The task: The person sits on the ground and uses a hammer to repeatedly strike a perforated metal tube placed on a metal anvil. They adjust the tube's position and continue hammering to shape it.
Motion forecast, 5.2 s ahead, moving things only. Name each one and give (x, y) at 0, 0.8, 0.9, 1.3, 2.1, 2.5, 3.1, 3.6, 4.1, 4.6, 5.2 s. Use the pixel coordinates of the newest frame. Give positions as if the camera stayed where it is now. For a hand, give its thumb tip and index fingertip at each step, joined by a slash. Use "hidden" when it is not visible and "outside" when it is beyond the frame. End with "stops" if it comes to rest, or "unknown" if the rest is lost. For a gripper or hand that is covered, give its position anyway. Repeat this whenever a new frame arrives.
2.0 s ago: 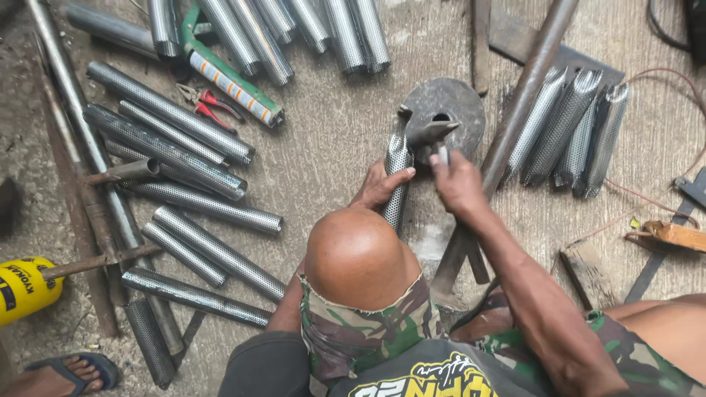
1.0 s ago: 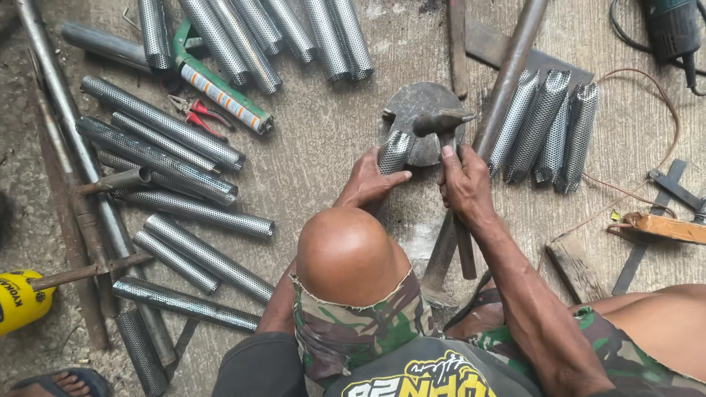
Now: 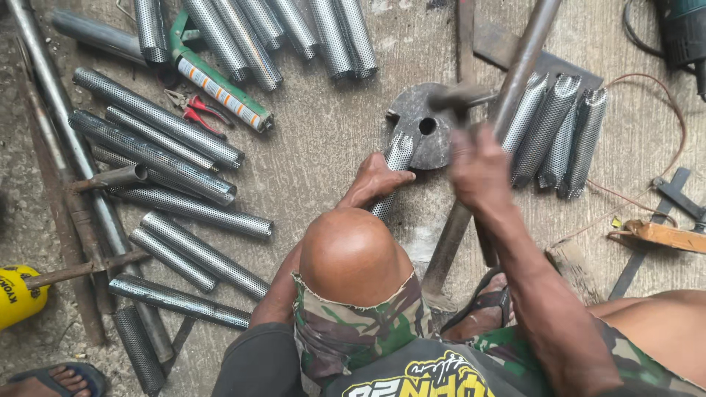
metal-handled hammer: (473, 168) (470, 192) (460, 197) (469, 199) (436, 192) (455, 173) (451, 201) (436, 183) (458, 187) (473, 155) (425, 200)
perforated metal tube: (390, 176) (392, 164) (390, 161) (367, 163) (373, 165) (373, 163) (365, 167) (371, 164) (367, 165) (362, 167) (357, 165)
left hand: (412, 182)/(394, 183) (416, 183)/(406, 150) (406, 182)/(392, 154) (385, 178)/(362, 159) (396, 176)/(372, 168) (396, 177)/(371, 168) (375, 182)/(356, 156) (382, 183)/(371, 168) (379, 182)/(358, 160) (365, 165)/(355, 151) (361, 164)/(349, 150)
right hand: (447, 140)/(453, 142) (448, 159)/(453, 170) (454, 161)/(443, 171) (478, 154)/(441, 149) (436, 151)/(415, 168) (466, 131)/(428, 154) (447, 149)/(428, 167) (441, 152)/(413, 170) (475, 135)/(434, 160) (482, 149)/(438, 168) (424, 154)/(402, 177)

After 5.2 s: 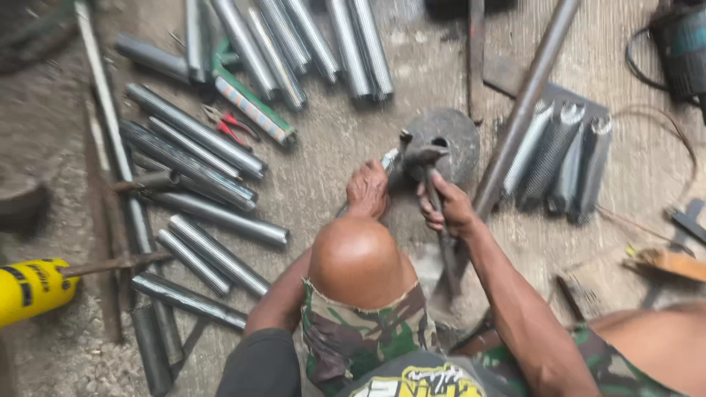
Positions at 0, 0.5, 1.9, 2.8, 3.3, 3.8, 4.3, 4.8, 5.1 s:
metal-handled hammer: (437, 212) (444, 207) (450, 202) (484, 185) (447, 208) (438, 194) (531, 153) (510, 146) (480, 185)
perforated metal tube: (373, 179) (364, 165) (347, 64) (389, 140) (388, 140) (387, 140) (401, 156) (400, 154) (405, 169)
left hand: (377, 178)/(366, 164) (382, 177)/(357, 145) (359, 7)/(347, 18) (388, 135)/(379, 130) (386, 145)/(388, 120) (392, 164)/(386, 139) (402, 182)/(392, 169) (405, 176)/(398, 168) (410, 177)/(400, 167)
right hand: (437, 169)/(415, 190) (449, 164)/(430, 180) (452, 158)/(443, 178) (467, 171)/(476, 165) (451, 170)/(431, 174) (431, 163)/(423, 172) (522, 127)/(513, 134) (493, 134)/(488, 147) (456, 146)/(473, 154)

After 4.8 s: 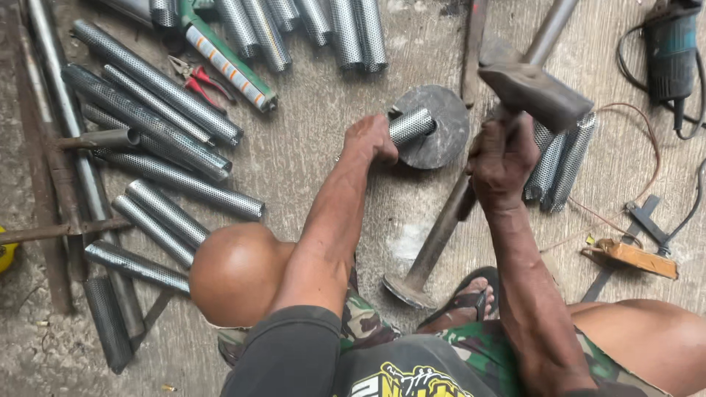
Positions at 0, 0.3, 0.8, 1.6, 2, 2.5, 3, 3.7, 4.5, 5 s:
metal-handled hammer: (505, 138) (468, 174) (463, 171) (468, 181) (471, 176) (462, 164) (455, 170) (494, 160) (537, 129) (529, 120)
perforated metal tube: (388, 135) (393, 150) (393, 141) (399, 145) (391, 142) (391, 136) (390, 140) (397, 133) stops
left hand: (391, 158)/(384, 149) (397, 159)/(387, 148) (388, 160)/(383, 149) (412, 168)/(394, 141) (398, 157)/(384, 147) (395, 154)/(387, 143) (394, 158)/(385, 149) (412, 154)/(396, 134) stops
right hand: (490, 124)/(483, 136) (449, 132)/(463, 142) (435, 142)/(444, 155) (476, 142)/(462, 158) (480, 138)/(466, 154) (436, 137)/(447, 151) (432, 146)/(444, 153) (501, 127)/(485, 145) (522, 107)/(514, 121) (511, 103)/(506, 115)

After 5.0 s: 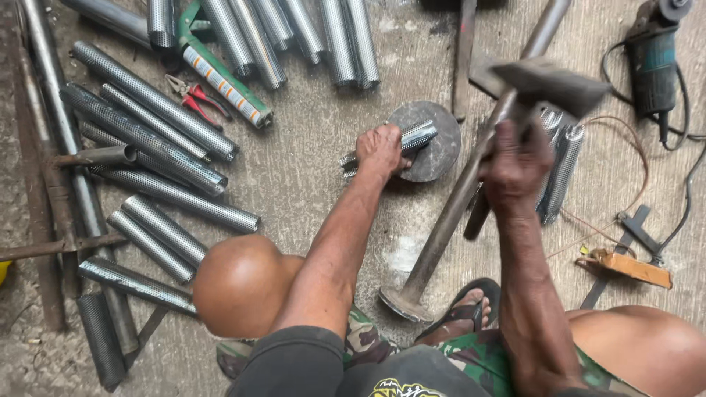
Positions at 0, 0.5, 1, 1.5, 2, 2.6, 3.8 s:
metal-handled hammer: (516, 138) (482, 177) (476, 199) (495, 173) (458, 181) (458, 195) (461, 190)
left hand: (406, 166)/(390, 151) (406, 166)/(389, 150) (400, 168)/(383, 138) (389, 158)/(384, 150) (392, 157)/(385, 154) (398, 162)/(385, 143) (399, 156)/(386, 141)
right hand: (498, 121)/(494, 132) (469, 141)/(476, 148) (457, 173)/(465, 183) (505, 144)/(485, 159) (454, 148)/(452, 162) (448, 164)/(450, 181) (467, 156)/(451, 172)

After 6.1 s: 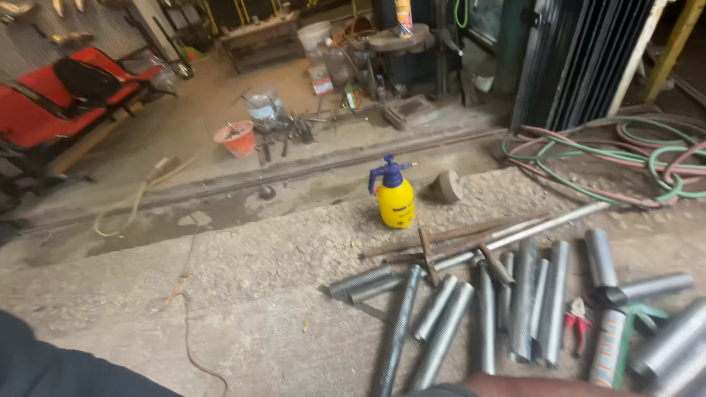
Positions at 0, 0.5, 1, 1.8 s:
metal-handled hammer: hidden hidden (625, 380) outside
perforated metal tube: hidden hidden (584, 247) (547, 312)

